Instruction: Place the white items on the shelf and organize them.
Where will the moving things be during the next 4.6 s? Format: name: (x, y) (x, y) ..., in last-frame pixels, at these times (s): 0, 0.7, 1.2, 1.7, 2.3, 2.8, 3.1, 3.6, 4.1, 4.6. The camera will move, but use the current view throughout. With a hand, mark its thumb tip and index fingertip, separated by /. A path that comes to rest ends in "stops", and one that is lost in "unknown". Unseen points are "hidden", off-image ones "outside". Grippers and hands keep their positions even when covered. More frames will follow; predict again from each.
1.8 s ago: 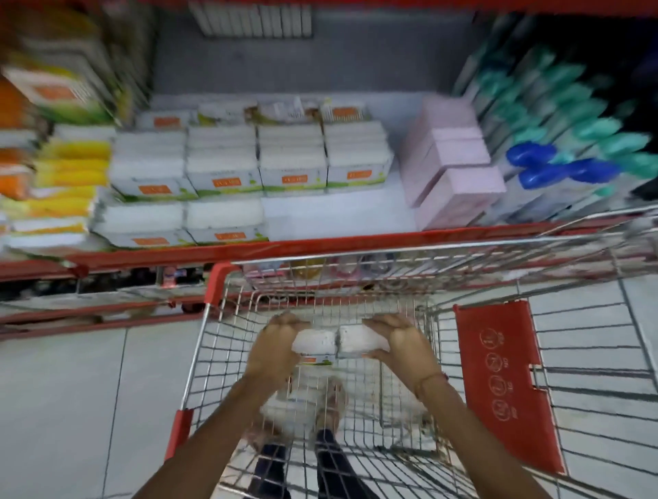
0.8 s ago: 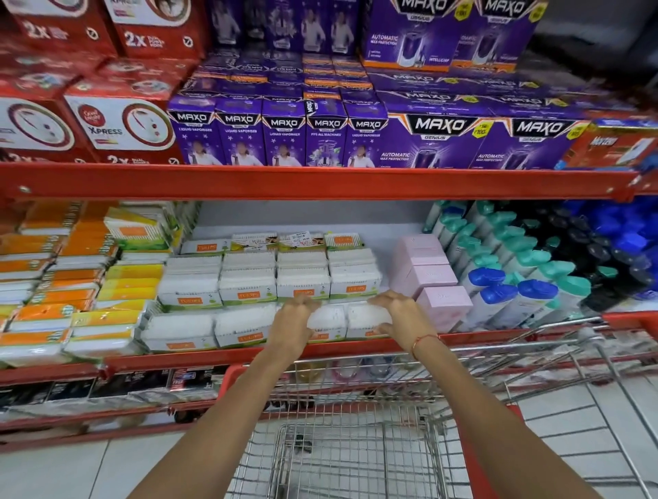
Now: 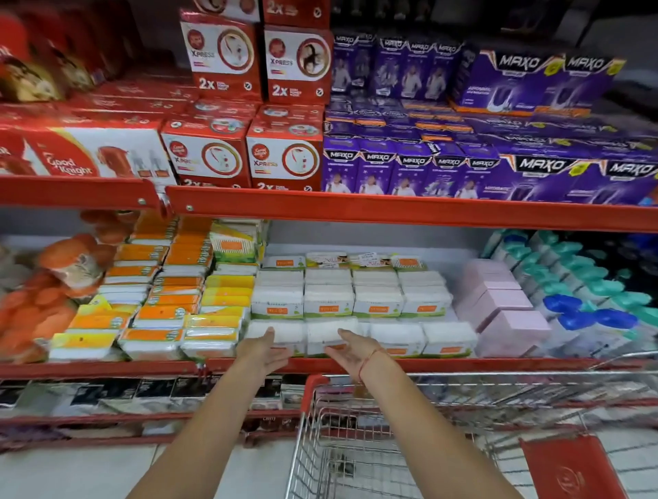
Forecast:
white cotton swab pack with orange label: (276, 336) (275, 317) stops
white cotton swab pack with orange label: (332, 335) (328, 317) stops
white cotton swab pack with orange label: (397, 339) (397, 339) (397, 339) (392, 334) (384, 317) stops
white cotton swab pack with orange label: (448, 339) (448, 339) (448, 339) (442, 333) (436, 317) stops
left hand: (277, 330)/(274, 340) (274, 317)/(273, 323) (340, 327)/(337, 350) (395, 327)/(390, 339) (386, 309)/(379, 323) (304, 322)/(292, 266) (299, 328)/(285, 270) (301, 330)/(282, 271) (400, 334)/(379, 269) (403, 324)/(377, 269)
right hand: (333, 332)/(335, 337) (325, 315)/(327, 319) (377, 337)/(375, 351) (445, 327)/(445, 336) (434, 311)/(430, 322) (314, 317)/(327, 265) (311, 335)/(324, 270) (308, 335)/(324, 268) (414, 328)/(427, 262) (411, 327)/(425, 268)

